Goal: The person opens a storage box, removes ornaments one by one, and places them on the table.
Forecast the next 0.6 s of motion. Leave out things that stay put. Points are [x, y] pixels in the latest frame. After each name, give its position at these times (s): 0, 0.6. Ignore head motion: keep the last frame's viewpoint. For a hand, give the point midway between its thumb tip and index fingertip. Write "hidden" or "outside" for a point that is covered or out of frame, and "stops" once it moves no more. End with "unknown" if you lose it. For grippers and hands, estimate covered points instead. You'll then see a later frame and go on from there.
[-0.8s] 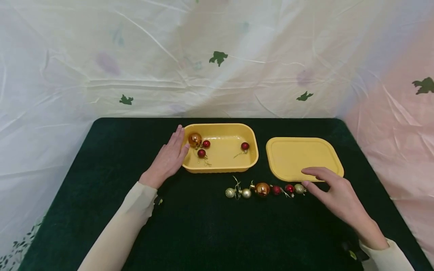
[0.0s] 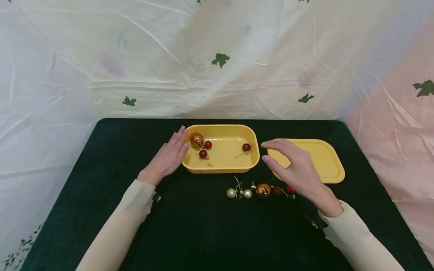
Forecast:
right hand: [263, 152] [223, 143]

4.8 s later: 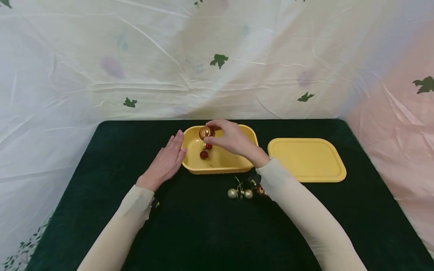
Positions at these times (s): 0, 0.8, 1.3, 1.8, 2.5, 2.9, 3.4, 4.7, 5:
large copper ball ornament: [207, 133] [230, 141] [249, 149] [267, 159] [291, 175] [304, 179] [317, 185] stops
right hand: [206, 132] [230, 140] [249, 149] [267, 159] [292, 172] [305, 178] [318, 183] stops

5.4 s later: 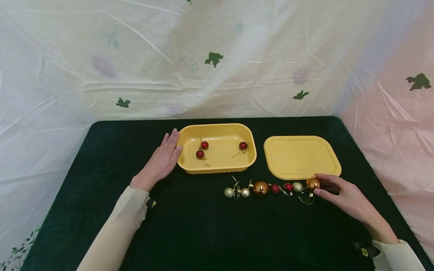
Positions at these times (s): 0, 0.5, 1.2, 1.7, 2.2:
right hand: [315, 181] [321, 172] [290, 154] [254, 147] [226, 147]

